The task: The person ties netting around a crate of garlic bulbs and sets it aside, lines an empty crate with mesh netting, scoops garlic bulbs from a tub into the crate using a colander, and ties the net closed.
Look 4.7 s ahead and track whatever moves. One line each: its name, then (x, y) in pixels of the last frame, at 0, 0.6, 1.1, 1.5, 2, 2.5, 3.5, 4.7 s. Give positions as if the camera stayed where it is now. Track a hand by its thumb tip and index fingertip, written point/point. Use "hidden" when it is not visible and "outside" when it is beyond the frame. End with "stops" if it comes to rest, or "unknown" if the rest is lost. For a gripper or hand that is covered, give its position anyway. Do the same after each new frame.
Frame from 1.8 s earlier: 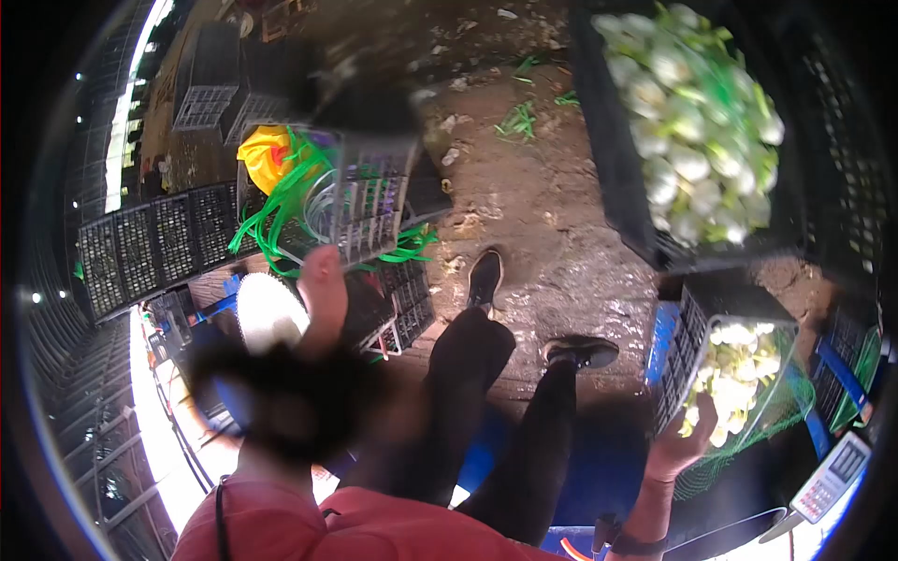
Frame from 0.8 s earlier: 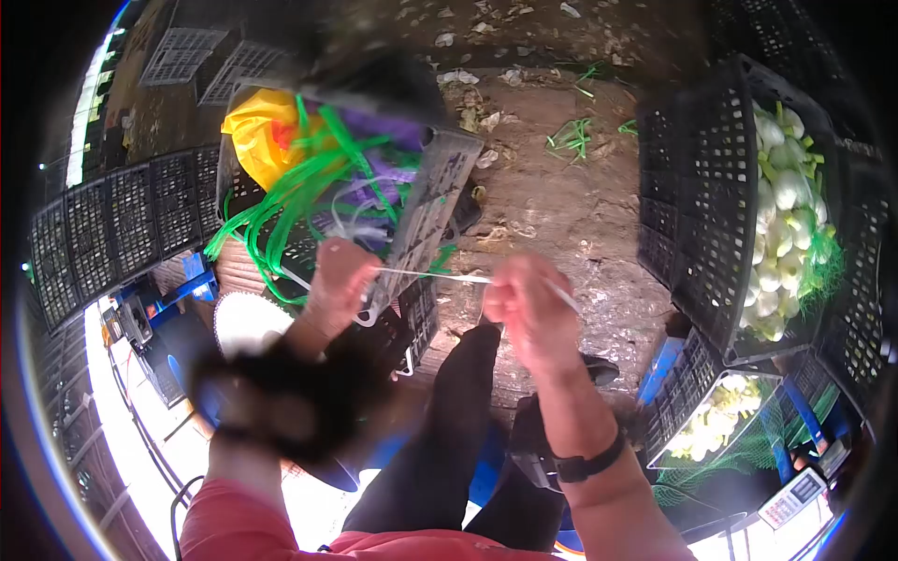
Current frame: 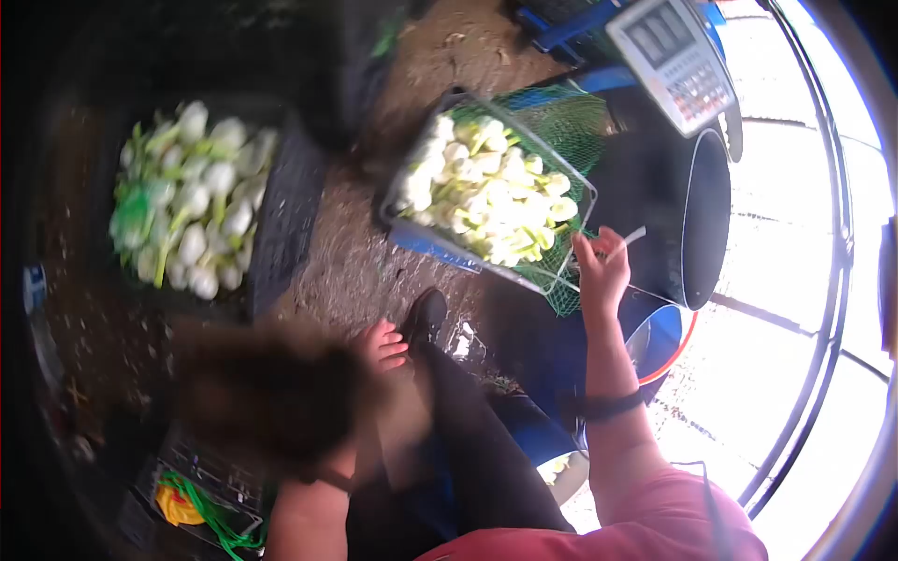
green mesh net bag: (540, 189) (559, 240) (538, 229) (539, 225) (542, 217) (533, 216) (520, 203) (520, 216)
white plastic tie string: (624, 241) (579, 261) (550, 273) (547, 193) (562, 211) (573, 254) (579, 257) (591, 196)
left hand: (382, 321)/(393, 330) (564, 201)/(563, 217) (547, 228)/(546, 227) (554, 241)/(553, 240) (551, 214)/(555, 227) (555, 221)/(557, 225) (553, 219)/(551, 228) (551, 227)/(544, 234)
right hand: (573, 239)/(602, 233) (557, 237)/(555, 238) (577, 210)/(544, 232) (552, 213)/(551, 209) (554, 223)/(556, 223) (563, 191)/(537, 225) (544, 231)/(544, 230) (584, 195)/(570, 196)

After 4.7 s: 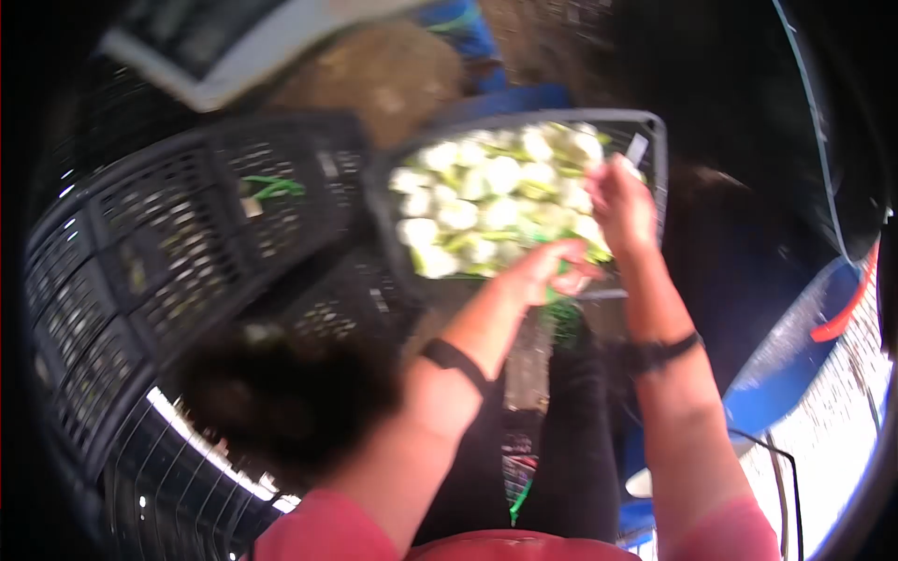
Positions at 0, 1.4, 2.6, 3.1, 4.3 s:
white plastic tie string: (631, 154) (494, 288) hidden (502, 308) (589, 249)
left hand: (583, 244)/(571, 264) (570, 232)/(573, 236) (562, 257)/(565, 264) (558, 244)/(566, 250) (565, 249)/(553, 264)
right hand: (619, 160)/(594, 177) (525, 253)/(506, 255) (524, 278)/(538, 269) (547, 276)/(551, 269) (624, 243)/(619, 242)

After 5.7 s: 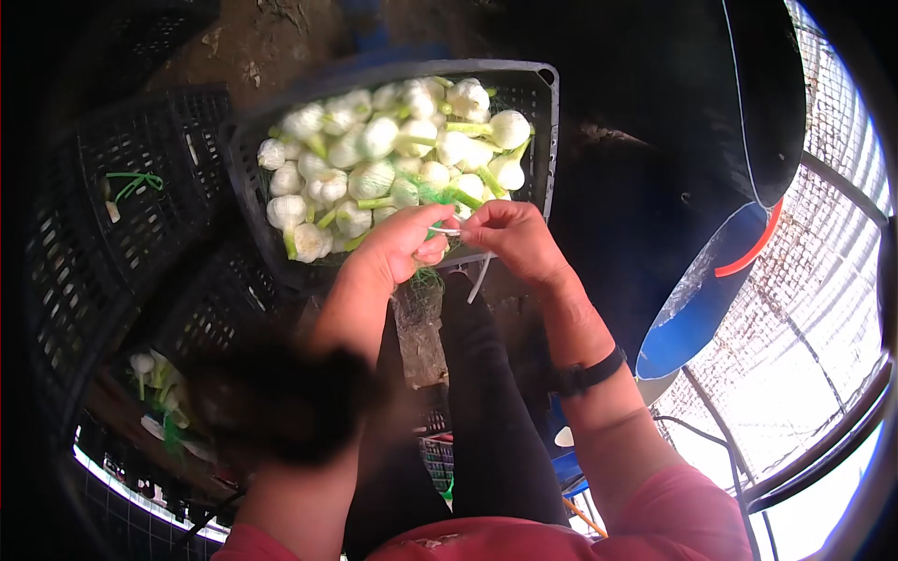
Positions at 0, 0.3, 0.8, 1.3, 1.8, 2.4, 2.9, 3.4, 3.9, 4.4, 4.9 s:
green mesh net bag: (438, 198) (447, 196) (425, 177) (449, 214) (449, 214) (449, 214) (449, 214) (449, 214) (449, 214) (449, 214) (431, 200)
white plastic tie string: (460, 236) (460, 238) (448, 201) (440, 208) (450, 194) (460, 177) (451, 185) (446, 187) (446, 189) (449, 193) (453, 201)
left hand: (447, 208)/(450, 224) (438, 198)/(430, 194) (439, 196)/(451, 187) (399, 223)/(407, 223) (432, 179)/(450, 186) (454, 177)/(458, 179) (446, 180)/(445, 176) (443, 193)/(432, 164) (439, 189)/(436, 173) (428, 201)/(425, 197) (252, 222)/(225, 209)
right hand: (463, 230)/(470, 231) (470, 203)/(478, 200) (457, 202)/(461, 194) (484, 199)/(489, 203) (492, 169)/(477, 188) (488, 178)/(484, 194) (449, 196)/(456, 179) (454, 187)/(462, 190) (458, 192)/(454, 201) (472, 178)/(475, 180) (539, 157)/(556, 150)

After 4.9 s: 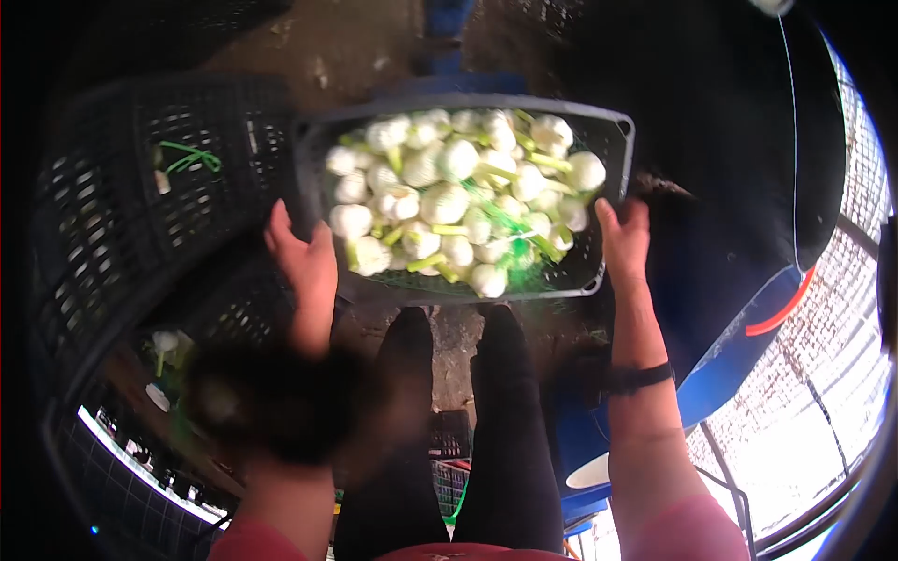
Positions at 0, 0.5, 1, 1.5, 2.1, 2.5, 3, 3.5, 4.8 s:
black crate of garlic bulbs: (463, 199) (469, 195) (436, 223) (210, 323) (202, 285) (205, 283) (200, 285) (193, 357) (177, 343)
green mesh net bag: (508, 236) (513, 244) (489, 267) (211, 406) hidden hidden hidden (192, 387) (179, 307)
white plastic tie string: (518, 237) (527, 236) (556, 256) (232, 383) hidden hidden hidden (207, 359) hidden
left hand: (314, 225)/(288, 206) (329, 230)/(332, 218) (314, 307)/(312, 288) (152, 395)/(147, 381) (141, 345)/(139, 332) (140, 348)/(139, 335) (136, 341)/(134, 328) (140, 412)/(134, 401) (416, 507)/(420, 508)
right hand: (605, 205)/(621, 200) (600, 192)/(600, 208) (640, 188)/(632, 186) (268, 354)/(265, 341) (205, 325)/(203, 311) (203, 329)/(208, 315) (197, 324)/(206, 317) (204, 380)/(202, 376) (205, 347)/(220, 330)

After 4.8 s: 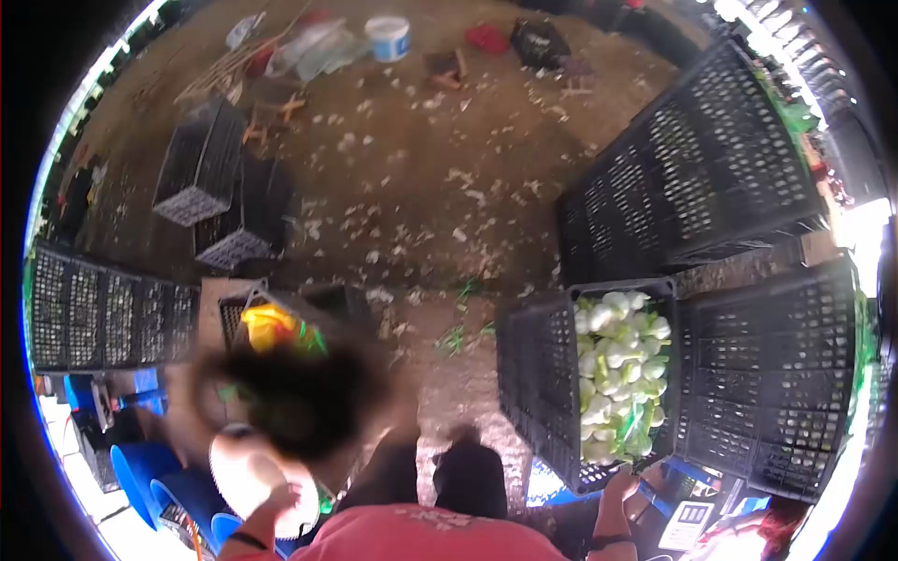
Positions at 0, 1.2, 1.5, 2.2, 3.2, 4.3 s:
grey crate holding a yellow bag and netting supplies: (295, 331) (312, 370) (336, 345) (343, 289) (317, 309) (344, 325)
bundle of green mesh net sleeves: (310, 338) (301, 390) (325, 377) (329, 309) (325, 352) (349, 363)
left hand: (295, 488)/(297, 493) (361, 457)/(367, 457) (381, 470)/(380, 465) (356, 405)/(355, 406) (307, 389)/(301, 391) (271, 363)/(276, 358)
right hand: (629, 463)/(628, 471) (350, 401)/(359, 398) (384, 371)/(383, 367) (398, 332)/(401, 332) (366, 334)/(368, 331) (389, 350)/(386, 345)

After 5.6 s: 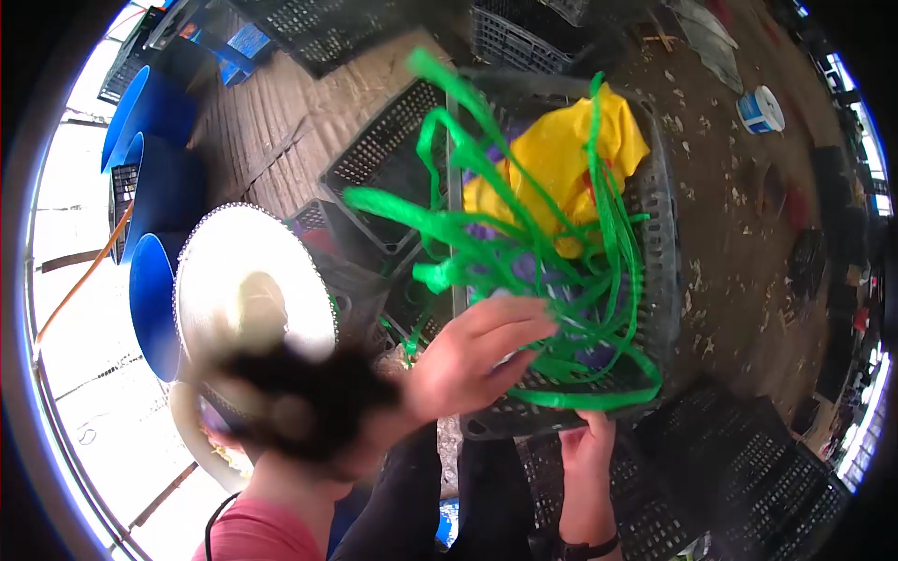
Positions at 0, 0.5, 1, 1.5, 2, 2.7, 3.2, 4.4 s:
grey crate holding a yellow bag and netting supplies: (561, 245) (436, 153) (440, 133) stops
bundle of green mesh net sleeves: (519, 259) (394, 155) (358, 168) (375, 179) (387, 165) (354, 121) stops
empty black plastic crate: (478, 269) (478, 269) (487, 291) (494, 302) (575, 376) (483, 442) (434, 479) (457, 546)
left hand: (520, 352)/(550, 326) (402, 385)/(406, 373) (428, 328)/(423, 302) (409, 276)/(409, 269) (380, 173)/(382, 179) (467, 329)/(486, 320) (431, 419)/(444, 412) (408, 338)/(414, 332)
right hand: (584, 401)/(590, 374) (514, 152)/(511, 156) (531, 279)/(570, 270) (540, 330)/(539, 344) (605, 435)/(597, 442) (507, 520)/(523, 511) (444, 554)/(448, 548) outside

